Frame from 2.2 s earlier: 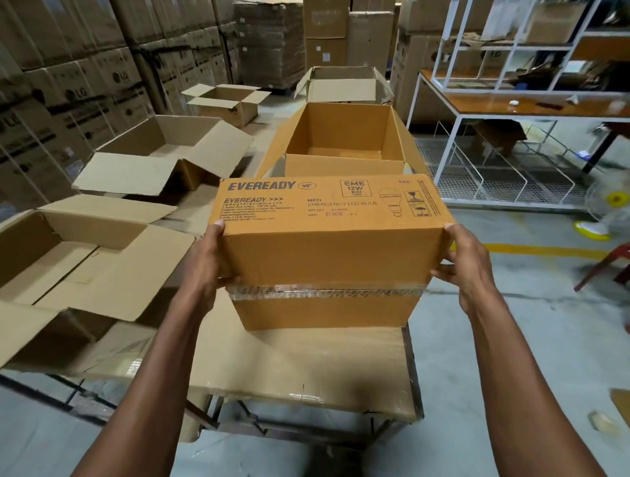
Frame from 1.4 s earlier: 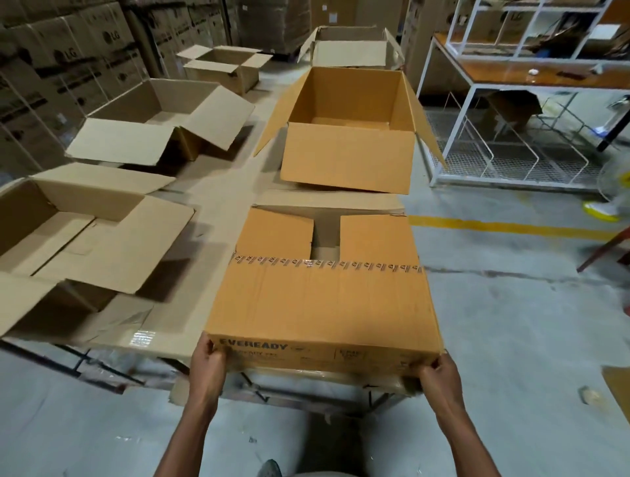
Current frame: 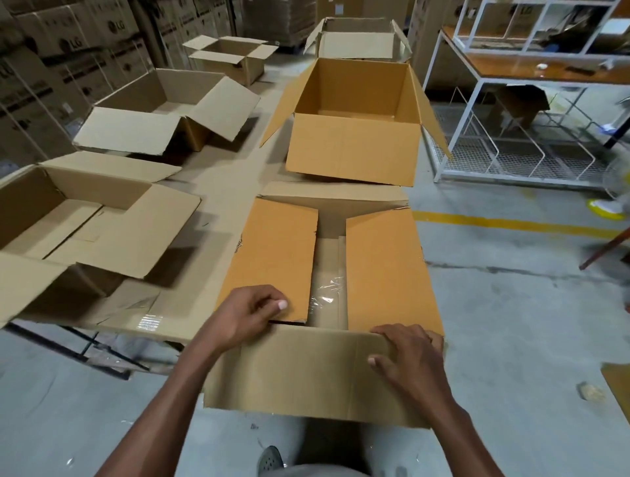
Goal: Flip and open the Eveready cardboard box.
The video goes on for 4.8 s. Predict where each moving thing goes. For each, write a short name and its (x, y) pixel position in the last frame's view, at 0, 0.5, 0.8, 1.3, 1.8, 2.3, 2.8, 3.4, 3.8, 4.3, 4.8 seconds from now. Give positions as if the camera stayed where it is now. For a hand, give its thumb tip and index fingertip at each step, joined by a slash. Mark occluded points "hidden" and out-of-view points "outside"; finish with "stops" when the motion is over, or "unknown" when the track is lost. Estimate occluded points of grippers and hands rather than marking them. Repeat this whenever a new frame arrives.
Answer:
orange Eveready cardboard box: (330, 295) (330, 293) (327, 294) (321, 291) (320, 294) (325, 290) (333, 296) (332, 304) (344, 262) stops
left hand: (283, 305)/(284, 311) (352, 305)/(353, 307) (327, 259)/(309, 232) (260, 287)/(244, 272) (260, 287)/(246, 280) (257, 286)/(243, 280) (254, 283)/(226, 263) (235, 302)/(218, 282) (154, 371)/(152, 351) outside outside
right hand: (367, 357)/(370, 333) (372, 360)/(374, 341) (369, 361)/(373, 341) (363, 351)/(362, 326) (285, 310)/(301, 293) (376, 261)/(411, 241) (404, 302)/(435, 296) (415, 306)/(443, 295) (315, 329)/(314, 311) outside outside

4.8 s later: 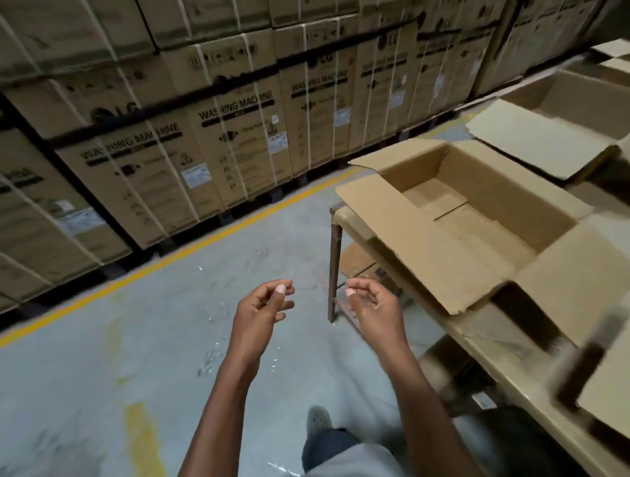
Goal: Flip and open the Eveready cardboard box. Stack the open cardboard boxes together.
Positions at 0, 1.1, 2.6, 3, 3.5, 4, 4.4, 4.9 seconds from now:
plain brown open cardboard box: (561, 123) (561, 123) (561, 123) (561, 123) (546, 124) (548, 134) (548, 136) (552, 111)
left hand: (282, 287)/(292, 284) (302, 100)/(310, 105) (496, 46)/(499, 53) (543, 50)/(545, 51) (577, 75)/(592, 75) (595, 74)/(579, 94) (596, 70)/(592, 86) (586, 70)/(598, 80)
right hand: (350, 290)/(346, 285) (332, 120)/(333, 116) (502, 76)/(507, 71) (518, 97)/(530, 102) (516, 104)/(512, 110) (520, 113)/(504, 127) (507, 124)/(484, 143) (536, 66)/(560, 58)

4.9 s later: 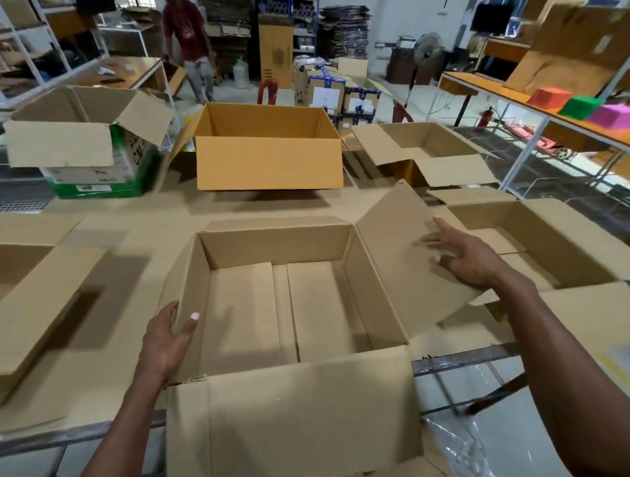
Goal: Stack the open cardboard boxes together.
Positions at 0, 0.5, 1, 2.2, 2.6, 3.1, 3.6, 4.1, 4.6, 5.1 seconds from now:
plain brown open cardboard box: (285, 320) (293, 319) (292, 319) (290, 315) (284, 315) (363, 366) outside outside outside outside
left hand: (199, 312)/(180, 305) (158, 334)/(164, 341) (132, 335)/(128, 361) (163, 262)/(175, 237) (133, 262)/(151, 237) (211, 299)/(249, 246) outside/(617, 452) outside outside outside
right hand: (439, 262)/(421, 237) (396, 244)/(378, 229) (399, 245)/(381, 233) (391, 250)/(367, 243) (412, 257)/(388, 246) (599, 438)/(570, 371) unknown

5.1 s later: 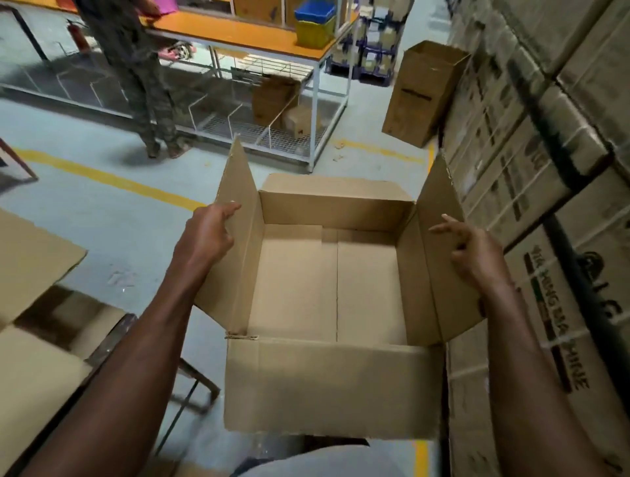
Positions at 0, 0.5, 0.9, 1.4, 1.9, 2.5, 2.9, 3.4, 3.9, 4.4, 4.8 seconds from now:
plain brown open cardboard box: (335, 290) (245, 169) (161, 113) (66, 83) outside outside outside outside outside outside hidden
left hand: (213, 234)/(234, 202) (147, 155)/(152, 132) (65, 108)/(64, 86) outside outside outside outside outside outside unknown
right hand: (463, 261)/(431, 234) (319, 128)/(298, 118) (217, 75)/(194, 64) (107, 45)/(82, 34) (5, 28)/outside outside outside outside outside unknown

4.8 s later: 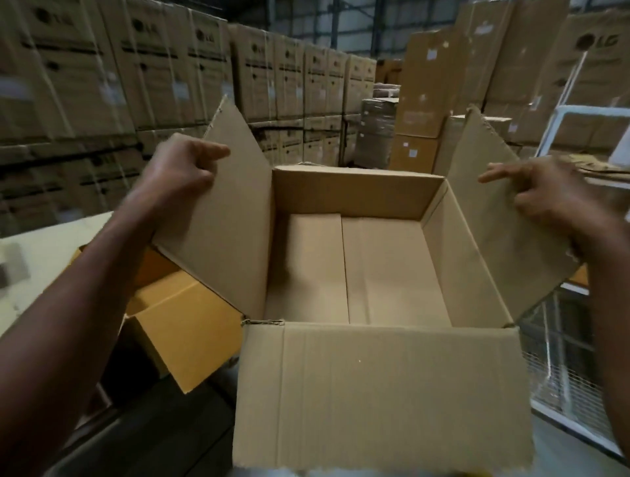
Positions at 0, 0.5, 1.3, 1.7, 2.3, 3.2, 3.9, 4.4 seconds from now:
plain brown open cardboard box: (364, 280) (278, 223) (211, 211) (206, 227) (211, 257) (197, 247) stops
left hand: (210, 174)/(223, 144) (140, 139)/(141, 111) (41, 130)/(39, 105) (61, 168)/(59, 149) (61, 241)/(63, 226) (101, 267)/(92, 256) (128, 278)/(90, 266) (90, 277)/(68, 260)
right hand: (522, 201)/(482, 171) (371, 145)/(349, 128) (276, 124)/(259, 108) (269, 146)/(251, 135) (262, 179)/(248, 172) (272, 205)/(263, 201) (277, 209)/(276, 204) (282, 206)/(277, 201)

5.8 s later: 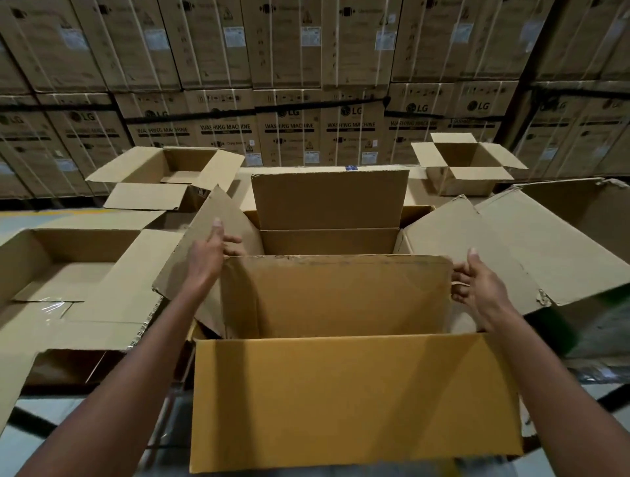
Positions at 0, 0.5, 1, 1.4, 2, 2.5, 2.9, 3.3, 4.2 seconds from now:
left hand: (218, 219)/(239, 238) (263, 330)/(268, 312) (246, 282)/(257, 284) (246, 268)/(256, 277) (263, 248)/(265, 228) (114, 360)/(120, 336) outside outside outside
right hand: (469, 250)/(443, 269) (422, 310)/(415, 316) (452, 279)/(430, 284) (468, 275)/(443, 278) (447, 251)/(437, 246) (316, 265)/(305, 260) (99, 375)/(83, 364) outside (83, 307)/(116, 297)

